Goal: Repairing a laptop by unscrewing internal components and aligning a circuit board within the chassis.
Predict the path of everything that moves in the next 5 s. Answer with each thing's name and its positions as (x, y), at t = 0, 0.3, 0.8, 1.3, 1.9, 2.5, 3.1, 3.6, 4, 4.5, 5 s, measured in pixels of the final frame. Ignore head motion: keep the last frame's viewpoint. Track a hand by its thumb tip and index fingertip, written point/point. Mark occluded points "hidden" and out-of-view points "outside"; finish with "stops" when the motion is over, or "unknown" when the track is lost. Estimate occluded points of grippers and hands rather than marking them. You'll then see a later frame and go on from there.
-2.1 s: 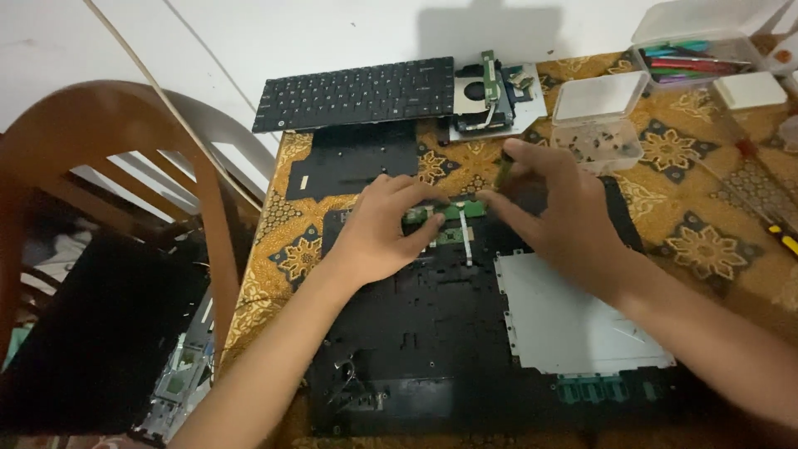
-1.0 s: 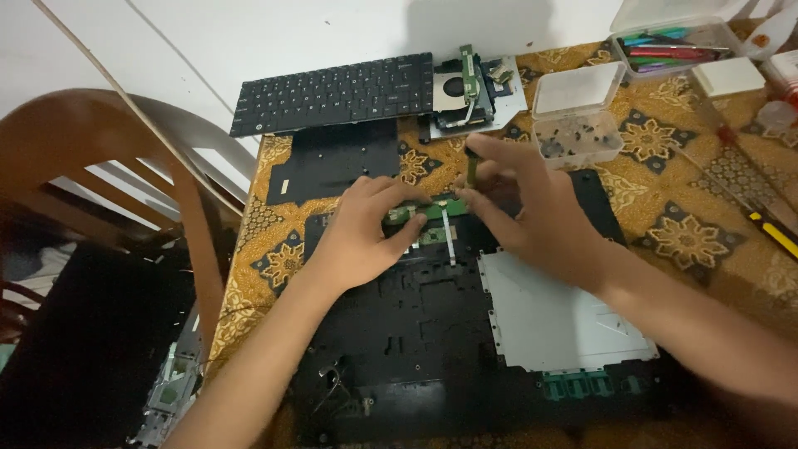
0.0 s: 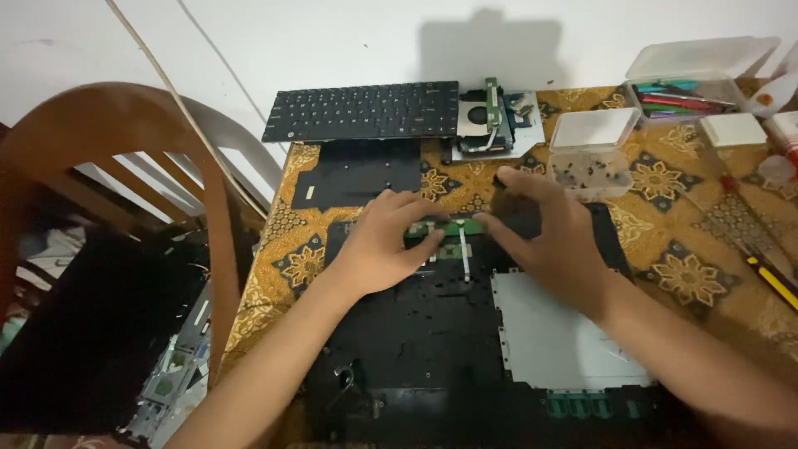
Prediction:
right hand: (482, 227)/(506, 175) (488, 215)/(505, 170) (489, 214)/(508, 166) (489, 217)/(509, 165) (489, 216)/(508, 164) (489, 218)/(509, 164) (485, 216)/(509, 160) (487, 215)/(506, 160) (486, 215)/(508, 155) (487, 219)/(506, 163) (484, 224)/(500, 170)

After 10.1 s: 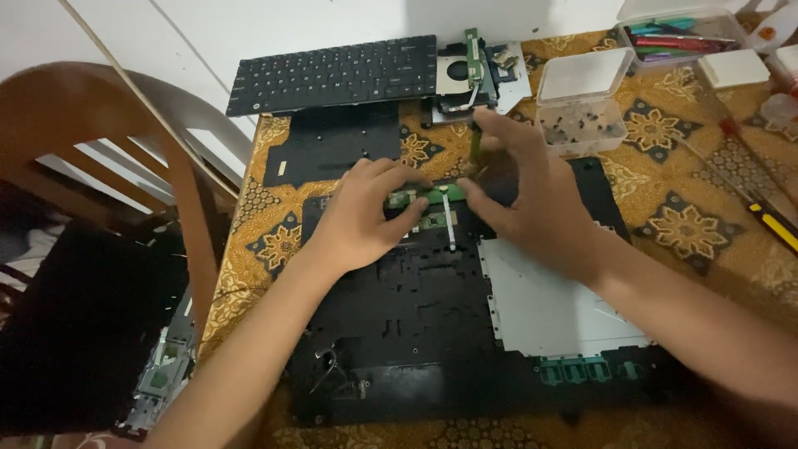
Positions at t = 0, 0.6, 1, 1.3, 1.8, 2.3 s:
green precision screwdriver: (474, 150) (477, 147) (481, 145) (485, 139) (491, 138) (484, 154)
left hand: (425, 203)/(430, 186) (424, 202)/(429, 186) (425, 203)/(429, 186) (424, 200)/(429, 188) (450, 214)/(436, 189) (445, 209)/(438, 200)
right hand: (466, 184)/(485, 116) (471, 177)/(488, 112) (473, 172)/(494, 104) (476, 166)/(501, 97) (473, 167)/(516, 88) (460, 184)/(508, 115)

